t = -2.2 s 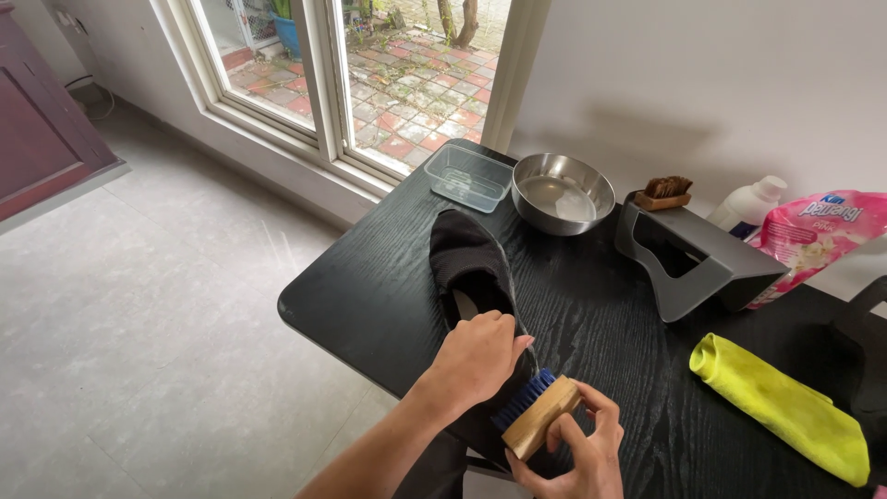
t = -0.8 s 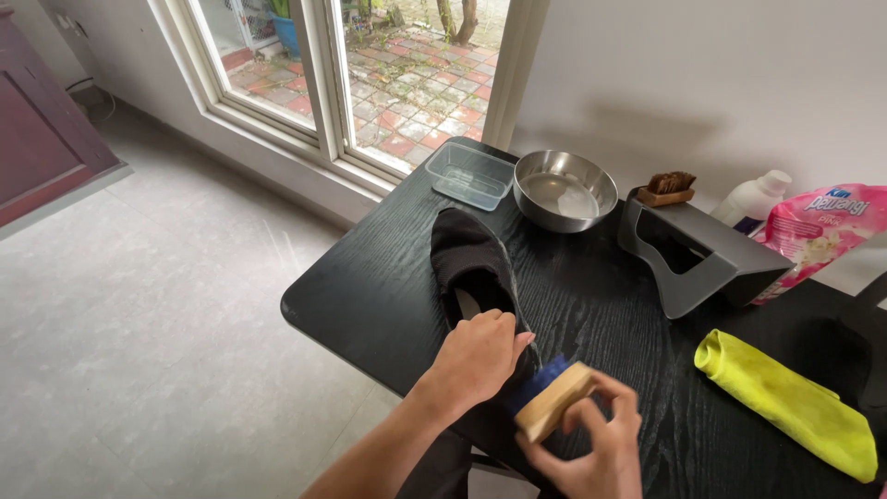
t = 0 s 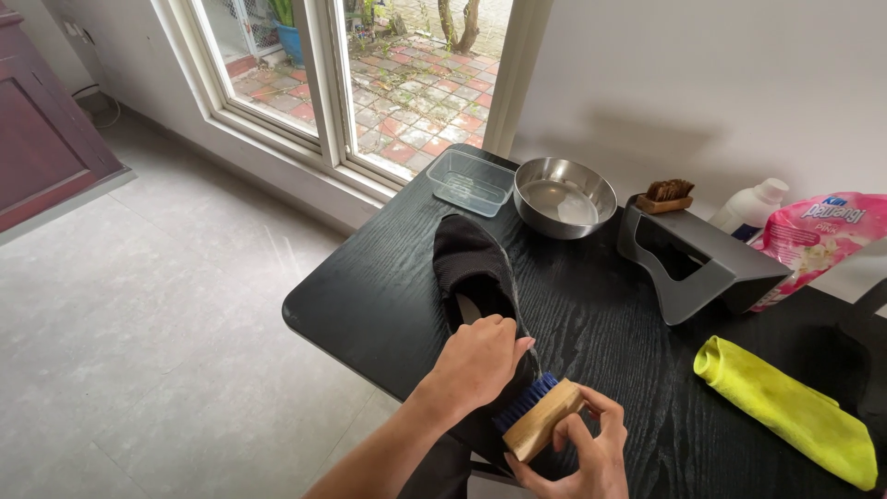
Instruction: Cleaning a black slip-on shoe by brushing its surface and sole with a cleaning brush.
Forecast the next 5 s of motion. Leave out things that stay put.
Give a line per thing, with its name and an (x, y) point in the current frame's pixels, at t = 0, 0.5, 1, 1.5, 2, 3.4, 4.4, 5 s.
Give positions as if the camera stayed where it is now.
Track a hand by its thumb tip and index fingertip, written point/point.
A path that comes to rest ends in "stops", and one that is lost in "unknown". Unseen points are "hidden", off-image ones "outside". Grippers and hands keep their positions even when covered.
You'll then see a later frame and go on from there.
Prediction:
wooden brush with blue bristles: (539, 416) (555, 404) (528, 421) (554, 406) (558, 406) (537, 430) (547, 424) (545, 427)
right hand: (511, 464)/(557, 453) (526, 445)/(571, 444) (507, 473)/(543, 453) (525, 451)/(567, 441) (527, 448)/(571, 441) (519, 470)/(556, 460) (513, 466)/(558, 460) (510, 465)/(558, 463)

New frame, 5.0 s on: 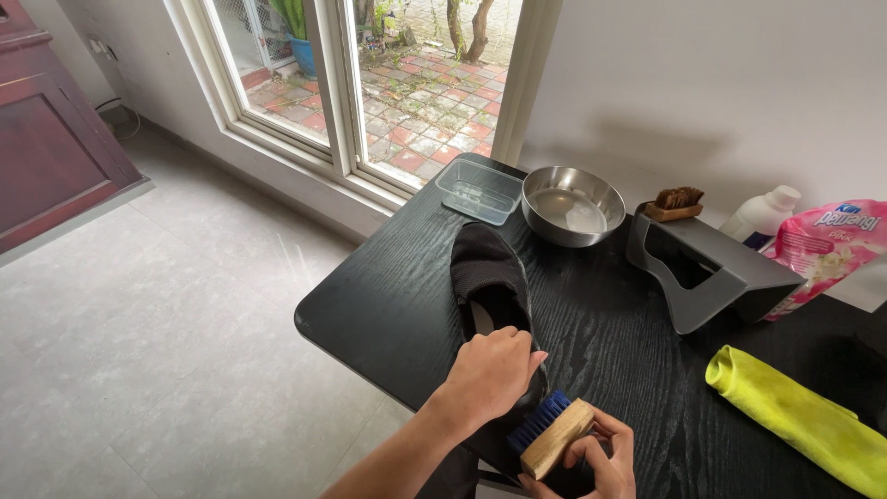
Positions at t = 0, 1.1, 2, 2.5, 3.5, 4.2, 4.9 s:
wooden brush with blue bristles: (553, 435) (566, 423) (550, 425) (541, 429) (550, 428) stops

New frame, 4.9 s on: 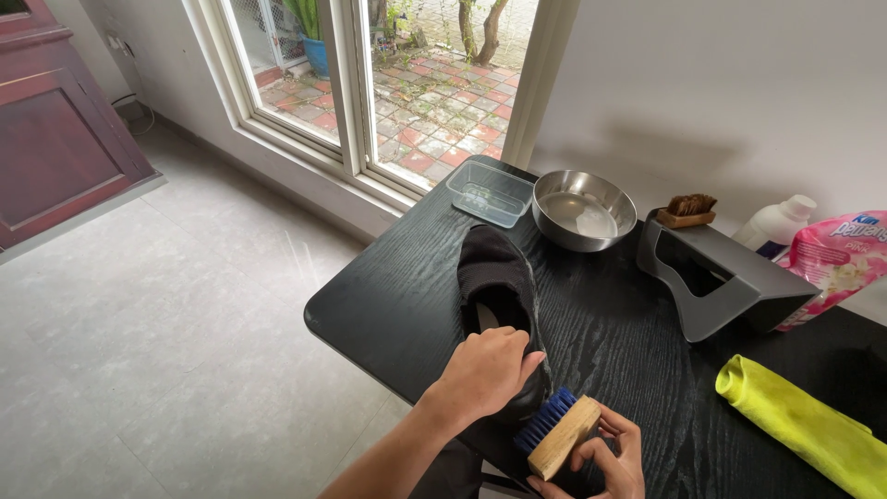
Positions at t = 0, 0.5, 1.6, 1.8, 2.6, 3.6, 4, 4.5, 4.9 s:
wooden brush with blue bristles: (560, 434) (552, 443) (549, 446) (563, 432) (566, 429) (573, 426) (547, 445) (580, 420) (550, 437)
left hand: (542, 354)/(514, 366) (542, 353)/(513, 367) (550, 356)/(522, 369) (550, 354)/(522, 368) (553, 355)/(525, 368) (559, 359)/(531, 369) stops
right hand: (532, 479)/(573, 471) (527, 492)/(569, 481) (536, 488)/(559, 490) (536, 479)/(570, 477) (539, 478)/(576, 474) (545, 467)/(580, 458) (555, 472)/(561, 470) (547, 457)/(583, 456) (582, 453)/(580, 477)

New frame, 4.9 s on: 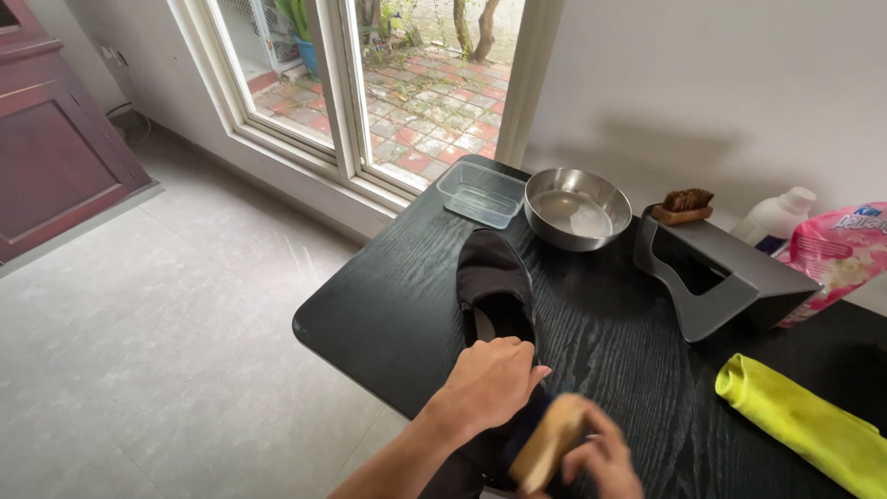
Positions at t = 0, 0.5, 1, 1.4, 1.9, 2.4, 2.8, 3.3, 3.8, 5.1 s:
black slip-on shoe: (496, 315) (498, 319) (511, 329) (527, 345) (515, 335) (512, 335) (521, 345) (527, 350) (532, 357) (501, 326)
wooden brush with blue bristles: (543, 441) (559, 406) (536, 425) (566, 409) (532, 424) (538, 414) (544, 417) (569, 405) (543, 437) (553, 423)
left hand: (546, 368)/(518, 374) (527, 365)/(499, 375) (505, 380)/(469, 365) (509, 394)/(473, 378) (496, 373)/(437, 346) (496, 367)/(443, 358) (515, 388)/(480, 396) (520, 397)/(498, 399) (517, 407)/(475, 402) (533, 378)/(505, 398)
right hand: (576, 456)/(575, 481) (542, 448)/(591, 454) (525, 473)/(576, 467) (546, 451)/(595, 458) (514, 470)/(569, 469) (524, 465)/(576, 457) (529, 466)/(580, 454) (547, 446)/(600, 451) (517, 481)/(568, 478) (533, 465)/(589, 462)

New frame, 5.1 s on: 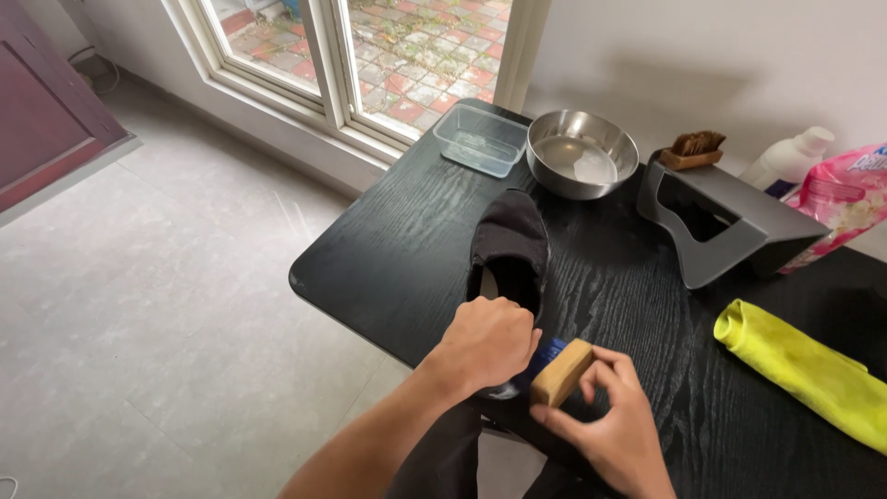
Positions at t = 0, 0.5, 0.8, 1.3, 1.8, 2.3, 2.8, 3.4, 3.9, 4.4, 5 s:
black slip-on shoe: (507, 277) (504, 276) (483, 269) (481, 267) (477, 266) (476, 269) (475, 267) (478, 267) (511, 274) (501, 271) (494, 272)
wooden brush with blue bristles: (559, 371) (534, 402) (528, 406) (550, 378) (538, 390) (569, 363) (536, 379) (560, 366) (525, 387) (547, 362) (544, 366)
left hand: (539, 329)/(510, 348) (532, 324)/(505, 344) (526, 309)/(509, 330) (516, 321)/(522, 329) (511, 320)/(519, 331) (513, 320)/(521, 330) (509, 316)/(520, 328) (518, 314)/(522, 328) (528, 336)/(516, 331) (548, 334)/(510, 326) (554, 315)/(512, 324)
right hand: (537, 411)/(593, 408) (514, 447)/(567, 439) (494, 450)/(550, 450) (519, 415)/(568, 420) (514, 436)/(555, 423) (541, 397)/(597, 410) (506, 419)/(562, 421) (537, 405)/(595, 408) (510, 432)/(563, 422) (524, 397)/(577, 402) (525, 400)/(577, 406)

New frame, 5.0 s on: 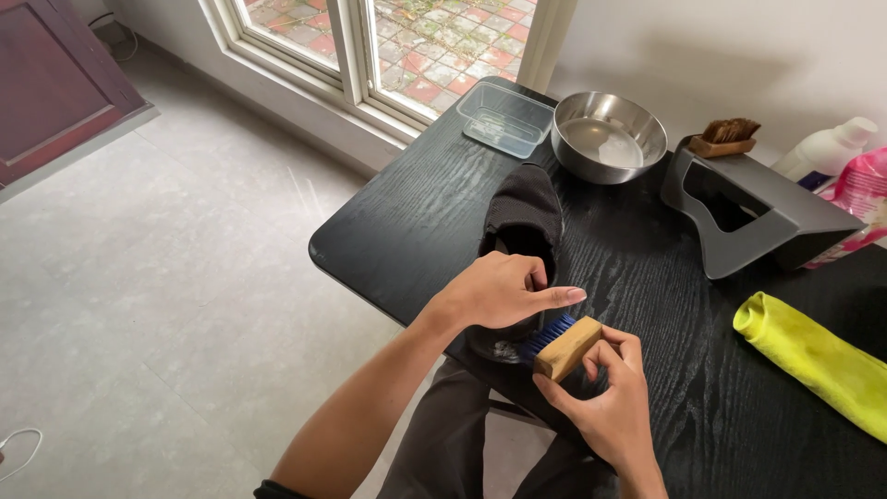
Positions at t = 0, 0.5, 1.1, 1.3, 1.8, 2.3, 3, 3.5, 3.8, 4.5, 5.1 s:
black slip-on shoe: (520, 249) (516, 250) (512, 248) (513, 250) (513, 247) (523, 255) (537, 269) (541, 272) (540, 272) (544, 278) (504, 253)
wooden brush with blue bristles: (563, 347) (482, 453) (434, 457) (436, 435) (450, 463) (571, 356) (556, 340) (533, 361) (565, 335) (584, 327) (568, 346)
left hand: (581, 295)/(534, 303) (586, 290)/(533, 302) (584, 300)/(534, 301) (584, 301)/(535, 302) (565, 314)/(537, 299) (542, 313)/(535, 306) (530, 322)/(523, 318) (526, 324)/(519, 321) (524, 324)/(517, 321) (514, 325)/(509, 323) (540, 300)/(547, 288)
right hand: (542, 379)/(595, 387) (491, 482)/(477, 404) outside/(400, 390) (434, 498)/(428, 357) (461, 483)/(424, 413) (557, 397)/(595, 358) (531, 379)/(588, 360) (507, 400)/(568, 379) (537, 371)/(594, 355) (550, 360)/(608, 353) (545, 382)/(602, 366)

